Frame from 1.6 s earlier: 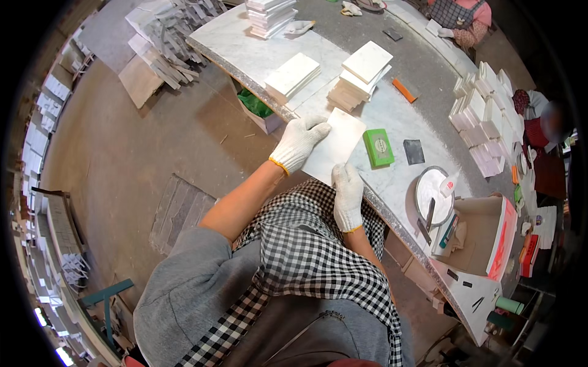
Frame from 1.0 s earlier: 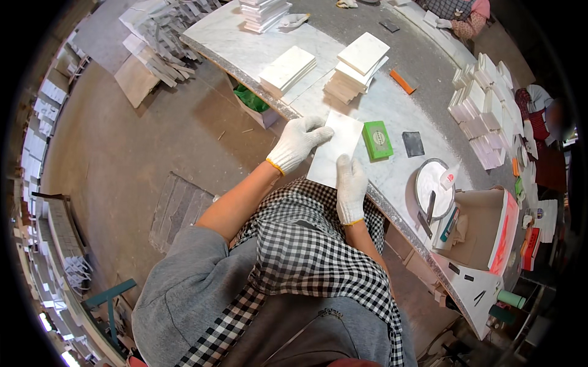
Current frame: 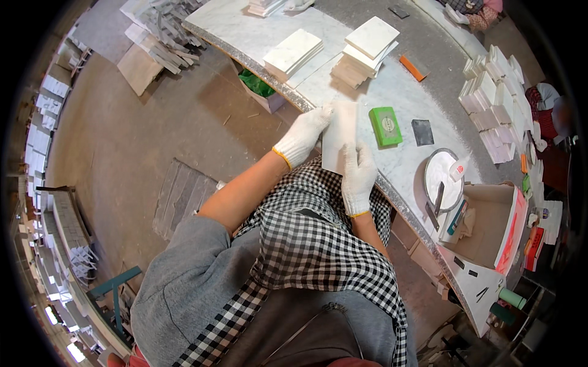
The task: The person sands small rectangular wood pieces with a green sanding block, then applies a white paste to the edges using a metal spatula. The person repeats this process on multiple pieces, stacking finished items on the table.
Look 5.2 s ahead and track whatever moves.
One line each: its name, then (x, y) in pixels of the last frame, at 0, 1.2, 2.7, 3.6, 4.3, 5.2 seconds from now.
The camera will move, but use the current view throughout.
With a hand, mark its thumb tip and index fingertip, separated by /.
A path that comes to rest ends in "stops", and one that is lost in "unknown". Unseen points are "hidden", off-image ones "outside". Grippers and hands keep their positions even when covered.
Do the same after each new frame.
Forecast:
white rectangular tile: (339, 136) (309, 115) (335, 150) (333, 137) (334, 134) (336, 143)
left hand: (330, 110)/(337, 114) (282, 78)/(329, 90) (321, 123)/(348, 136) (312, 115)/(337, 121) (309, 115)/(335, 121) (309, 114)/(343, 132)
right hand: (349, 144)/(350, 140) (296, 172)/(307, 134) (359, 112)/(361, 98) (344, 138)/(363, 117) (337, 146)/(375, 119) (349, 139)/(371, 126)

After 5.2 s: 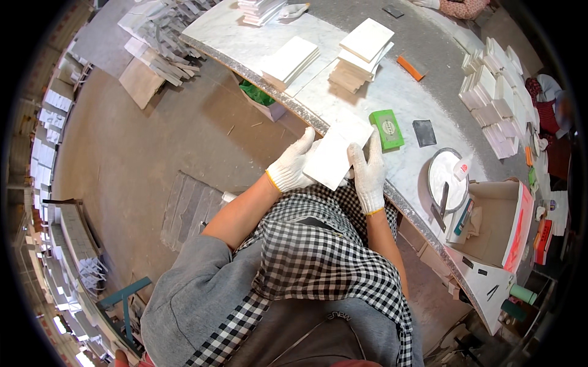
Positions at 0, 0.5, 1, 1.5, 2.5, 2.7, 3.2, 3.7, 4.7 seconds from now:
white rectangular tile: (338, 150) (339, 149) (340, 152) (339, 159) (347, 156) (351, 154) (358, 147) (358, 136) (344, 133)
left hand: (309, 123)/(345, 138) (310, 123)/(348, 139) (325, 135)/(346, 143) (330, 138)/(338, 146) (337, 130)/(346, 135) (338, 134)/(350, 153) (334, 136)/(341, 167) (336, 144)/(338, 158) (310, 130)/(326, 131)
right hand: (351, 145)/(372, 130) (353, 144)/(361, 129) (361, 143)/(357, 133) (358, 149)/(356, 140) (367, 144)/(360, 136) (373, 143)/(366, 135) (382, 139)/(373, 133) (381, 139)/(378, 135) (366, 145)/(365, 142)

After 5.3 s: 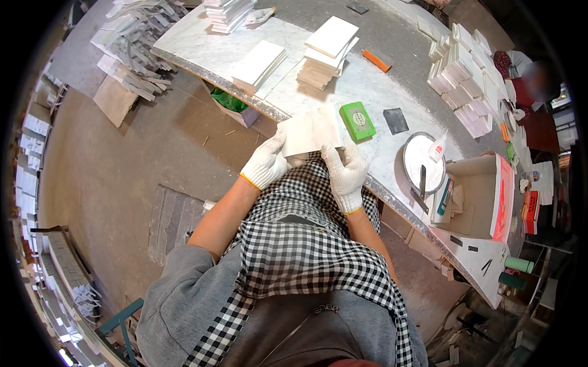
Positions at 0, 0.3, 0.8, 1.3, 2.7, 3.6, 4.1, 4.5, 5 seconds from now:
white rectangular tile: (311, 131) (305, 133) (305, 136) (304, 137) (314, 135) (316, 137) (316, 134) (320, 141) (331, 137)
left hand: (278, 126)/(296, 125) (272, 120)/(293, 119) (265, 117)/(285, 115) (266, 116)/(279, 116) (264, 109)/(293, 113) (281, 115)/(296, 116) (290, 129)/(300, 126) (299, 136)/(306, 130) (323, 141)/(327, 126)
right hand: (324, 147)/(328, 150) (321, 152)/(327, 153) (323, 155)/(326, 148) (331, 150)/(330, 139) (351, 139)/(338, 134) (347, 140)/(338, 140) (341, 144)/(338, 139) (336, 150)/(336, 144) (343, 150)/(337, 142)

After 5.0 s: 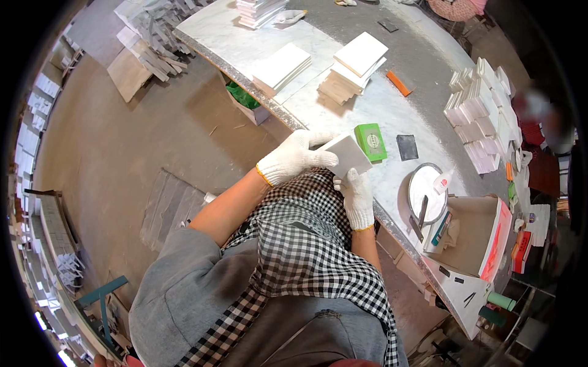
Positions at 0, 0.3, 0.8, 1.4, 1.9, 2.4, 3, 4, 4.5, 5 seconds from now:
white rectangular tile: (344, 155) (344, 154) (351, 150) (327, 146) (315, 152) (294, 144) (290, 157) (294, 150) stops
green sanding block: (370, 142) (370, 142) (370, 142) (370, 142) (370, 142) (354, 131) (305, 127) (298, 137) (321, 127) (305, 136)
left hand: (337, 161)/(342, 144) (339, 165)/(344, 143) (348, 154)/(350, 147) (325, 125)/(330, 125) (328, 138)/(331, 133) (309, 140)/(307, 124) (301, 148)/(302, 131) (302, 150)/(305, 134) stops
right hand: (353, 169)/(347, 159) (354, 168)/(347, 159) (359, 164)/(348, 155) (326, 175)/(329, 160) (323, 173)/(323, 166) (341, 141)/(359, 122) (300, 141)/(315, 111) (292, 157)/(305, 124) (313, 140)/(327, 113) (298, 155)/(313, 122)

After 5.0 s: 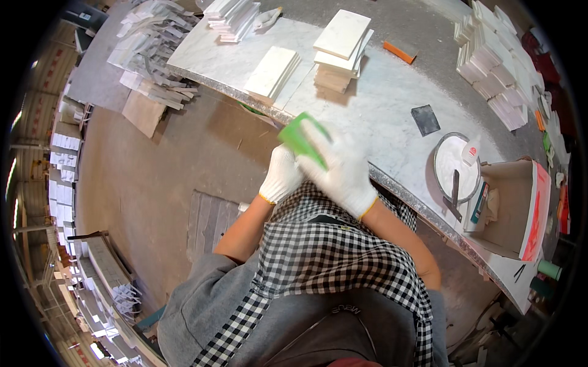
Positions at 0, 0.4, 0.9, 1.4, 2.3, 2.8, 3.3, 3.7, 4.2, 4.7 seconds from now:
white rectangular tile: (305, 149) (305, 150) (305, 151) (307, 149) (309, 145) (305, 154) (313, 145) (309, 148) (304, 166) (311, 155)
green sanding block: (305, 139) (296, 138) (325, 118) (297, 138) (332, 121) (317, 133) (334, 123) (326, 127) (310, 129) (369, 115)
right hand: (303, 159)/(310, 122) (294, 162)/(299, 121) (318, 136)/(332, 101) (295, 164)/(301, 121) (328, 140)/(333, 106) (318, 154)/(320, 119) (331, 140)/(336, 109) (325, 145)/(330, 111) (309, 152)/(315, 114) (362, 127)/(378, 104)

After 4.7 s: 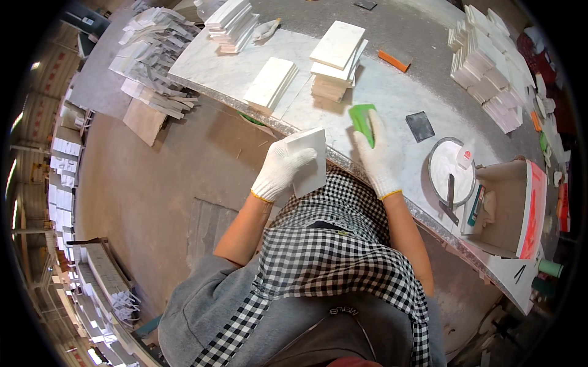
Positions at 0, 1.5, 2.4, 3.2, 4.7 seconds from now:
white rectangular tile: (308, 162) (318, 160) (403, 172) (417, 161) (435, 155)
green sanding block: (364, 123) (389, 130) stops
flat metal spatula: (450, 192) (450, 192) (451, 189) (443, 185) (466, 171)
left hand: (315, 153)/(315, 136) (332, 137)/(326, 127) (430, 156)/(427, 160) (442, 161)/(439, 148) (454, 167)/(456, 145)
right hand: (357, 135)/(372, 112) (390, 174)/(398, 167) (452, 200)/(453, 198) (451, 194)/(447, 192) (472, 185)/(466, 180)

